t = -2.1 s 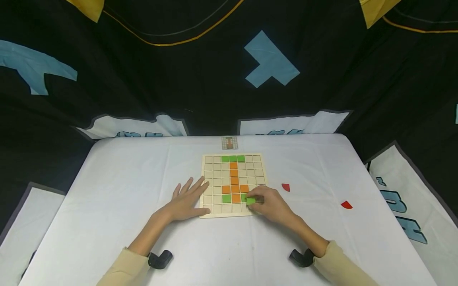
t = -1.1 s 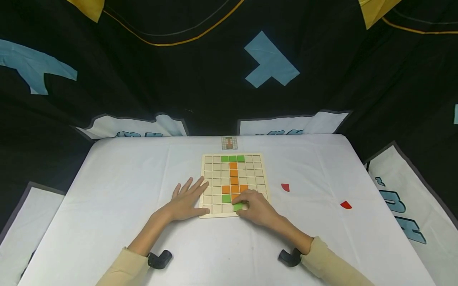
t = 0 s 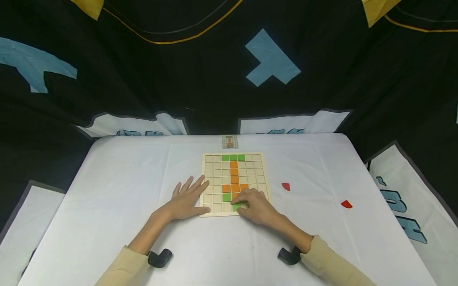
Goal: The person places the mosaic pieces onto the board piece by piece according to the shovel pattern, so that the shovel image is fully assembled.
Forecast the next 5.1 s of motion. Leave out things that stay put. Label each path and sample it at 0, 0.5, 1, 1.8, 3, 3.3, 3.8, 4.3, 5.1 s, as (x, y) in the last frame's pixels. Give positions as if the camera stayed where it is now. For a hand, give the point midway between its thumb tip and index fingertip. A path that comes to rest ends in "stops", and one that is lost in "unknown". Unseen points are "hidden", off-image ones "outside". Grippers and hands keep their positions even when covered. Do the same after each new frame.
red quarter-circle mosaic tile: (286, 187) (286, 187) (286, 186) (286, 186) (241, 198) (231, 205) (228, 206) stops
right hand: (229, 206) (232, 205) (260, 191) (279, 186) (235, 199) (225, 205) (221, 207) (221, 207) (225, 206)

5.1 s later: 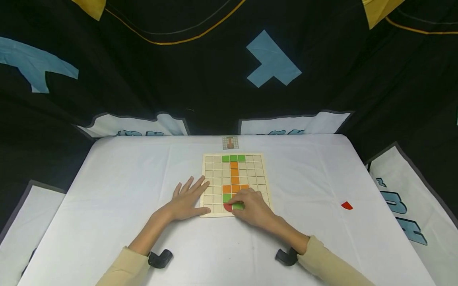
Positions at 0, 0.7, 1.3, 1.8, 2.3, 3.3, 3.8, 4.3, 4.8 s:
red quarter-circle mosaic tile: (347, 206) (347, 206) (347, 206) (348, 205) (345, 205) (284, 194) (262, 200) (254, 204) (249, 205)
right hand: (226, 207) (279, 194) (328, 199) (339, 205) (337, 205) (276, 194) (253, 200) (246, 202) (243, 203)

